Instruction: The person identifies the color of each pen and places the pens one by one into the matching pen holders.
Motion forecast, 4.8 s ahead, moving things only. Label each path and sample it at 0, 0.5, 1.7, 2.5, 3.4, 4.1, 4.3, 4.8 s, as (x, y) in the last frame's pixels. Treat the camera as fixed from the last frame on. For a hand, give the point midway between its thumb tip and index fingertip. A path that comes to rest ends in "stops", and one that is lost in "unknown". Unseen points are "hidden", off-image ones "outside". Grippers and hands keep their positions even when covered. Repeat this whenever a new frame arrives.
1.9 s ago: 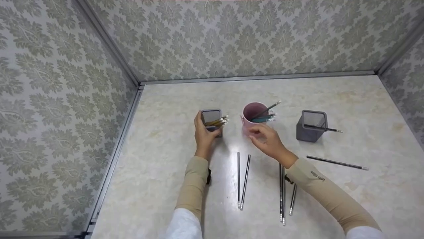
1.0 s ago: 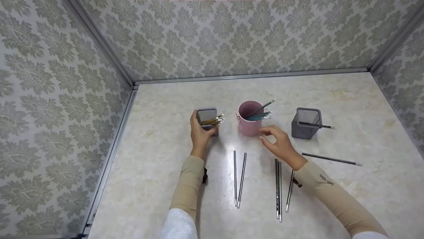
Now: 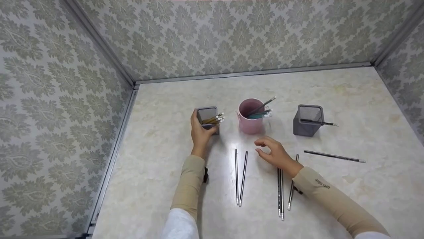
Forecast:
black pencil with white eraser: (243, 179) (243, 179) (243, 179) (243, 179) (245, 179) (246, 172) (247, 170) (249, 167)
right hand: (252, 146) (248, 154) (239, 173) (238, 182) (238, 183) (240, 174) (240, 171) (243, 167)

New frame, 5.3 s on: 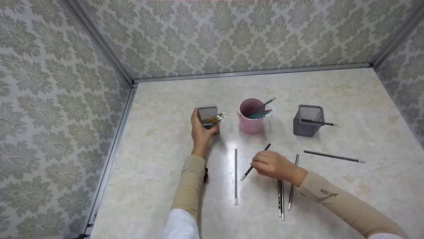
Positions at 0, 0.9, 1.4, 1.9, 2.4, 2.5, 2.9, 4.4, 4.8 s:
black pencil with white eraser: (256, 162) (270, 148) (282, 138) (302, 124) (318, 120) (318, 119) (311, 119) (308, 122) (308, 122)
right hand: (249, 162) (264, 147) (277, 136) (298, 122) (315, 117) (315, 117) (311, 118) (303, 119) (307, 123)

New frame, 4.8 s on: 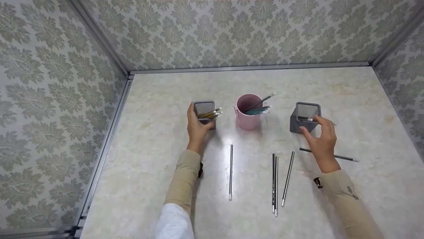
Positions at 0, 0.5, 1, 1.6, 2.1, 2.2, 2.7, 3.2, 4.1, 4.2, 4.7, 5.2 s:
left hand: (200, 110) (199, 110) (199, 110) (193, 111) (198, 108) (201, 108) (213, 120) (223, 134) (236, 127) (237, 125) (237, 117) (238, 111)
right hand: (304, 121) (304, 125) (312, 129) (316, 134) (315, 137) (316, 138) (320, 141) (322, 143) (321, 148) (320, 149) stops

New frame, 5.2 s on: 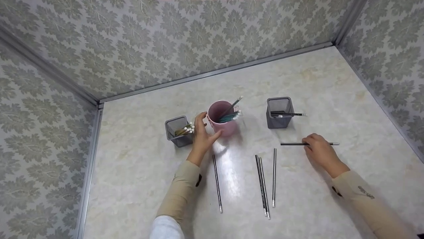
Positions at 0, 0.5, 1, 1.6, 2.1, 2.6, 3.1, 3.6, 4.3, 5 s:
black pencil with white eraser: (309, 143) (309, 144) (309, 144) (308, 144) (303, 145) (303, 146) (302, 148) (303, 141) (310, 123) (314, 110)

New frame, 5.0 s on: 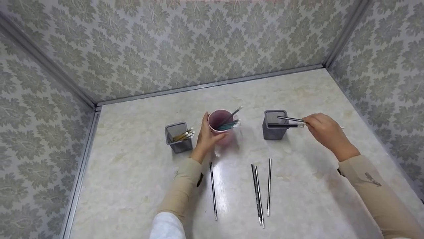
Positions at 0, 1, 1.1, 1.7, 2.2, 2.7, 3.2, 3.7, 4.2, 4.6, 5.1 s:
black pencil with white eraser: (309, 122) (303, 115) (301, 114) (290, 117) (285, 123) stops
right hand: (300, 122) (294, 115) (292, 115) (288, 115) (288, 114) (285, 116) (279, 126) (261, 140) (244, 158) (237, 168) (220, 184)

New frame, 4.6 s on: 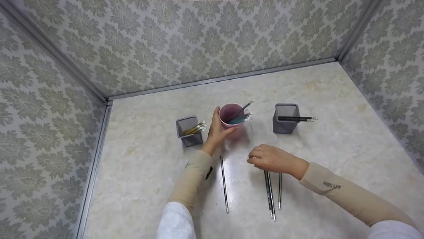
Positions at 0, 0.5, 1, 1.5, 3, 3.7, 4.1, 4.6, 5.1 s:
black pencil with white eraser: (224, 184) (224, 184) (224, 184) (225, 184) (234, 184) (244, 171) (249, 165) (254, 159) (261, 145)
right hand: (248, 161) (231, 177) (223, 192) (223, 197) (230, 193) (238, 180) (242, 174) (246, 166) (253, 151)

